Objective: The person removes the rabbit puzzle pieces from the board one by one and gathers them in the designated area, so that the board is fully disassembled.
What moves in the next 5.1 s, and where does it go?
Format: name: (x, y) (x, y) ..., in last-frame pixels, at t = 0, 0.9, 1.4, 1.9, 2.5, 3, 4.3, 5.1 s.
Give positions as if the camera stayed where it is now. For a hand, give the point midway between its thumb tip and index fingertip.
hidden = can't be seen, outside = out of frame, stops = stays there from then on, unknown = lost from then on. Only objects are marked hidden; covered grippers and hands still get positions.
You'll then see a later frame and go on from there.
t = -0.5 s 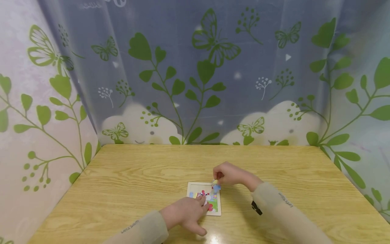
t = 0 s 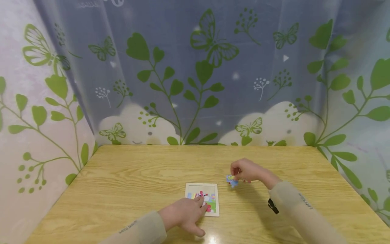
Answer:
blue puzzle piece with yellow corner: (232, 180) (262, 180) (263, 180) (262, 179) (263, 180) (262, 180) hidden (263, 180)
right hand: (233, 175) (258, 172) (260, 172) (259, 174) (258, 174) (258, 174) (237, 176) (206, 185)

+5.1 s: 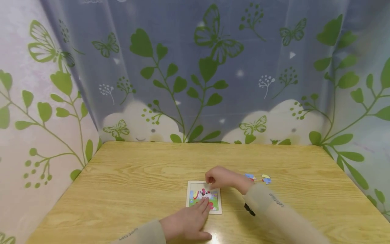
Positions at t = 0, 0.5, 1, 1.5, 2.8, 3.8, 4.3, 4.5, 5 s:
light blue puzzle piece with yellow and red stripe: (194, 195) (194, 195) (194, 194) (194, 194) (200, 188) (227, 188) (234, 188) stops
right hand: (209, 183) (198, 187) (195, 187) (193, 189) (199, 181) (223, 180) (230, 181) (231, 181) (232, 183)

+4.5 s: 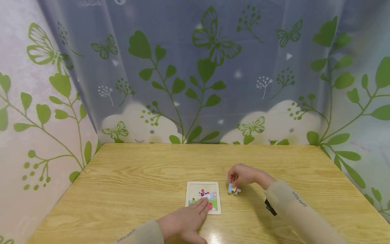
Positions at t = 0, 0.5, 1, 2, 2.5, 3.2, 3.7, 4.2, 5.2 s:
right hand: (230, 182) (231, 183) (231, 185) (231, 186) (230, 185) (221, 186) (217, 186) (211, 186) (205, 187)

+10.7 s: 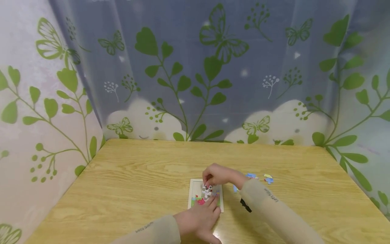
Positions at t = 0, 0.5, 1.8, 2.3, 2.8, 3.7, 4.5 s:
white rabbit face puzzle piece: (207, 191) (217, 187) (245, 186) (254, 188) stops
right hand: (206, 182) (217, 177) (242, 178) (249, 179) (249, 182) (245, 181) (217, 187)

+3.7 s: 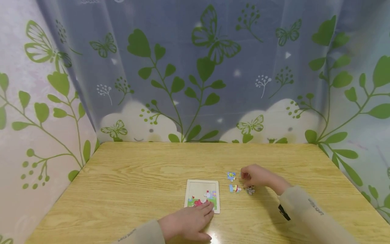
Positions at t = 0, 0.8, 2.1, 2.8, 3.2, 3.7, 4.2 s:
right hand: (241, 180) (213, 187) stops

